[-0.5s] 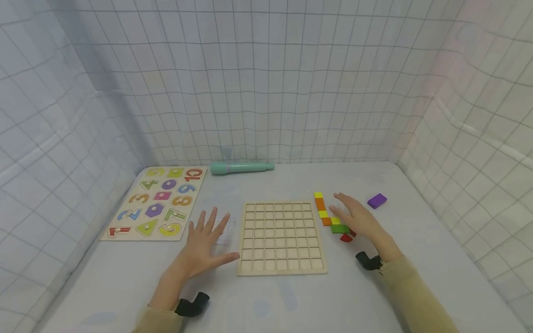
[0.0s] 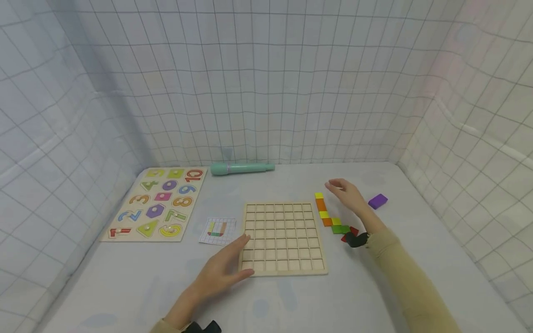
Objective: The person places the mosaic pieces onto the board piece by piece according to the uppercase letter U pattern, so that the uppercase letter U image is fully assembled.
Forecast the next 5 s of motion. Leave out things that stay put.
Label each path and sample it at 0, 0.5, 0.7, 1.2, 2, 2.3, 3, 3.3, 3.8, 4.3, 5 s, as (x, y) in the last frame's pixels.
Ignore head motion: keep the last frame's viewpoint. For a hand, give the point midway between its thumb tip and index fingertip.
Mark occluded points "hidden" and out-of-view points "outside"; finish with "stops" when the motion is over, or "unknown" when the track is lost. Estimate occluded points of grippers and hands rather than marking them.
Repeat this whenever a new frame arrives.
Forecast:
yellow square tile: (319, 195) (319, 195) (319, 195) (319, 195) (318, 194) (319, 194) (316, 189) (303, 182) (271, 189) (258, 206) (259, 214)
right hand: (319, 183) (315, 188) (313, 190) (309, 193) (310, 195) (312, 194) (309, 189) (296, 183) (264, 189) (250, 206) (250, 213)

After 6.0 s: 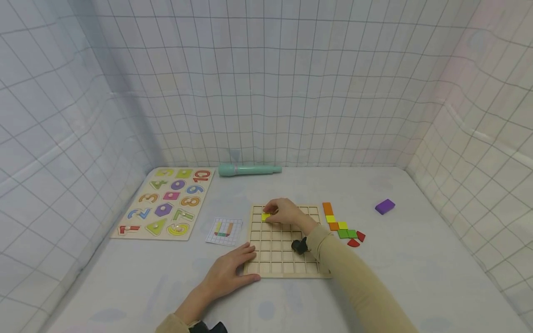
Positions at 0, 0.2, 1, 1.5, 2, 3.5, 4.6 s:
right hand: (256, 216) (257, 216) (300, 182) (326, 195) (324, 205) (322, 214) (323, 216)

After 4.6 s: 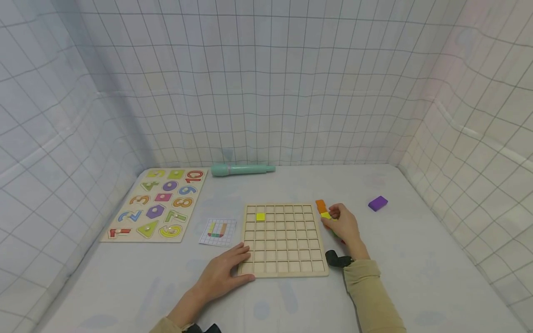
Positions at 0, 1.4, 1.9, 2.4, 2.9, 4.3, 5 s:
yellow square tile: (326, 216) (323, 209) (292, 204) (261, 215) (260, 223) stops
right hand: (317, 214) (315, 208) (284, 204) (252, 214) (252, 222) (296, 197) (329, 201)

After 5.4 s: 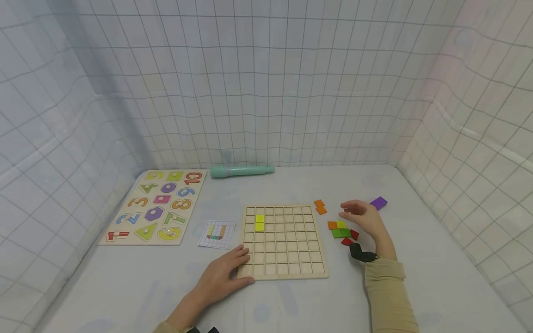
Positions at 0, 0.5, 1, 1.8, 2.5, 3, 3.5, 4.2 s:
yellow square tile: (341, 225) (341, 225) (341, 225) (340, 224) (341, 221) (344, 220) (332, 206) (272, 215)
right hand: (332, 209) (333, 215) (332, 219) (332, 220) (332, 220) (334, 219) (323, 207) (265, 215)

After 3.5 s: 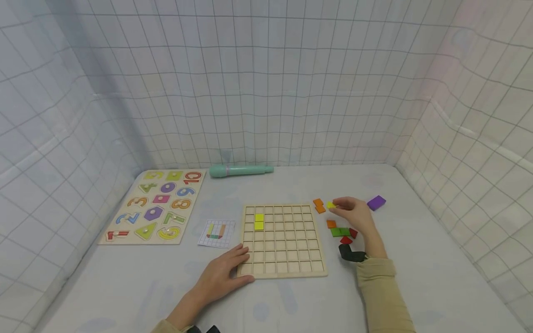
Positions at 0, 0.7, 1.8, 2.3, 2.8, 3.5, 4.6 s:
yellow square tile: (331, 205) (272, 214) (259, 234) stops
right hand: (323, 206) (265, 214) (249, 232) (253, 229) (279, 207) (326, 210) (340, 221)

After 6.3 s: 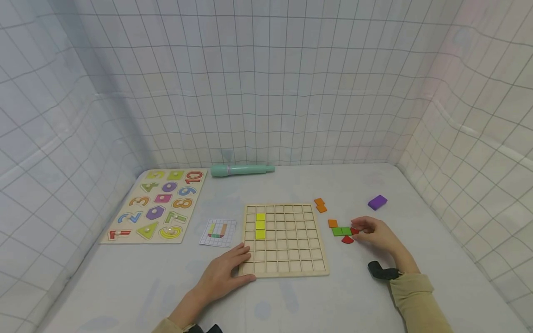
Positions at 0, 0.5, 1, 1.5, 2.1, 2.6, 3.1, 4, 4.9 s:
red quarter-circle tile: (355, 231) (355, 230) (356, 230) (346, 224) (295, 220) (264, 228) (260, 239) (260, 243) (261, 244)
right hand: (344, 229) (345, 230) (346, 230) (336, 224) (286, 220) (255, 228) (250, 240) (251, 243) (280, 217)

